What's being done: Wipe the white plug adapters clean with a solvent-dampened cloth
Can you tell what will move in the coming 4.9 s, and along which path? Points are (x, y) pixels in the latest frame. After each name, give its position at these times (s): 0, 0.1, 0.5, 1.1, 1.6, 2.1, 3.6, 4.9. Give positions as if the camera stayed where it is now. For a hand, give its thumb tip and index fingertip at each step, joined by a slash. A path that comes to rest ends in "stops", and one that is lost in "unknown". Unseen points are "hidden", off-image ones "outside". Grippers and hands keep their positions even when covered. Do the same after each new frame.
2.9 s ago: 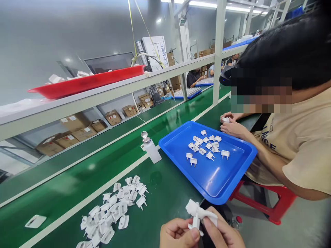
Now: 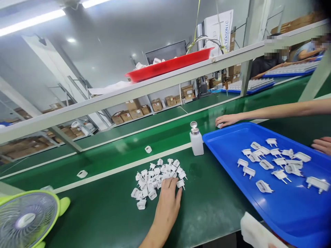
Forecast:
white cleaning cloth: hidden hidden hidden (213, 197) (205, 193) (207, 193) (214, 203) (210, 198)
white plug adapter: (180, 184) (183, 184) (201, 192) (203, 192) (203, 195) (205, 195) (208, 199) (206, 201)
left hand: (178, 188)/(183, 182) (177, 185)/(184, 186) (196, 194)/(201, 199) (200, 196)/(203, 185) (200, 196)/(208, 189) (199, 197)/(207, 189) (204, 203)/(211, 194) (199, 203)/(209, 202)

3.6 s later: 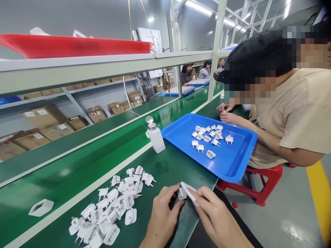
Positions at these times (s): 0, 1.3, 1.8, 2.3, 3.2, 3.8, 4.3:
white cleaning cloth: (189, 192) (183, 190) (187, 201) (187, 197) (201, 180) (178, 181) (180, 186)
white plug adapter: (182, 194) (180, 197) (179, 200) (182, 199) (180, 192) (172, 192) (166, 185)
left hand: (180, 199)/(183, 186) (176, 203)/(184, 196) (175, 205)/(184, 196) (174, 210)/(183, 199) (181, 198)/(180, 186) (174, 189)/(175, 184) (165, 181)/(168, 184)
right hand: (198, 201)/(189, 200) (188, 197)/(187, 207) (193, 211)/(182, 198) (189, 197)/(188, 208) (200, 187)/(194, 189) (181, 190)/(173, 191) (185, 191)/(176, 187)

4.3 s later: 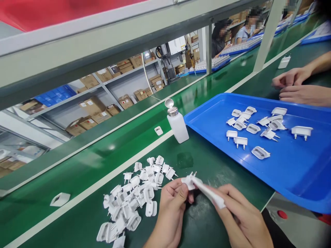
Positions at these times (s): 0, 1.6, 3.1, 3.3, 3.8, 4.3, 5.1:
white cleaning cloth: (208, 192) hidden (204, 199) (200, 188) (207, 216) (265, 201) (215, 219)
white plug adapter: (189, 182) (269, 149) stops
white plug adapter: hidden (139, 223) (196, 197) (200, 197) (197, 205) (213, 213) (205, 208)
left hand: (188, 183)/(192, 186) (151, 218)/(152, 223) (190, 197)/(203, 193) (191, 198)/(204, 195) (189, 201)/(203, 198) (207, 199)/(204, 212) (196, 207)/(205, 209)

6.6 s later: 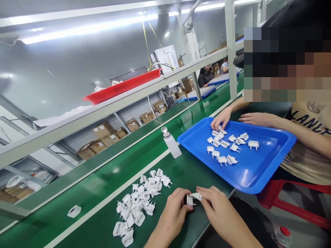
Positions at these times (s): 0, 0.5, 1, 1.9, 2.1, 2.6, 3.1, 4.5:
white cleaning cloth: (197, 196) (201, 187) (211, 183) hidden hidden (199, 189) (204, 179) (194, 189)
white plug adapter: (189, 200) (195, 190) (199, 190) (238, 163) stops
white plug adapter: (166, 181) (166, 181) (166, 181) (166, 181) (166, 181) (169, 185) (195, 192) (193, 195)
left hand: (190, 209)/(193, 192) (198, 191)/(205, 194) (206, 195)/(206, 186) (240, 171)/(242, 157) (247, 206)/(258, 196) (163, 191)/(174, 184) (196, 204)/(193, 182) (190, 197)/(198, 192)
right hand: (202, 194)/(193, 195) (212, 199)/(199, 182) (216, 183)/(206, 190) unknown

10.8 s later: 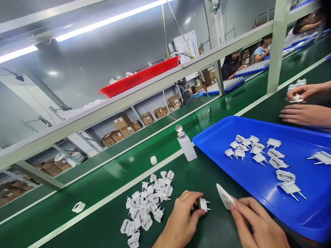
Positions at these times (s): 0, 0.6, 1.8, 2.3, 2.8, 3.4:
white cleaning cloth: (226, 197) (209, 208) (215, 195) (229, 201) (220, 208) (225, 200)
white plug adapter: (203, 204) (206, 207) (206, 205) (215, 216) (206, 209) (203, 205)
left hand: (198, 210)/(203, 198) (200, 213)/(210, 207) (196, 208)/(201, 194) (207, 219)/(215, 206) (209, 223)/(197, 204) (202, 209)/(206, 202)
right hand: (230, 207)/(221, 195) (215, 221)/(202, 207) (216, 194)/(218, 209) (230, 203)/(243, 227) (218, 210)/(228, 230) (225, 203)/(224, 204)

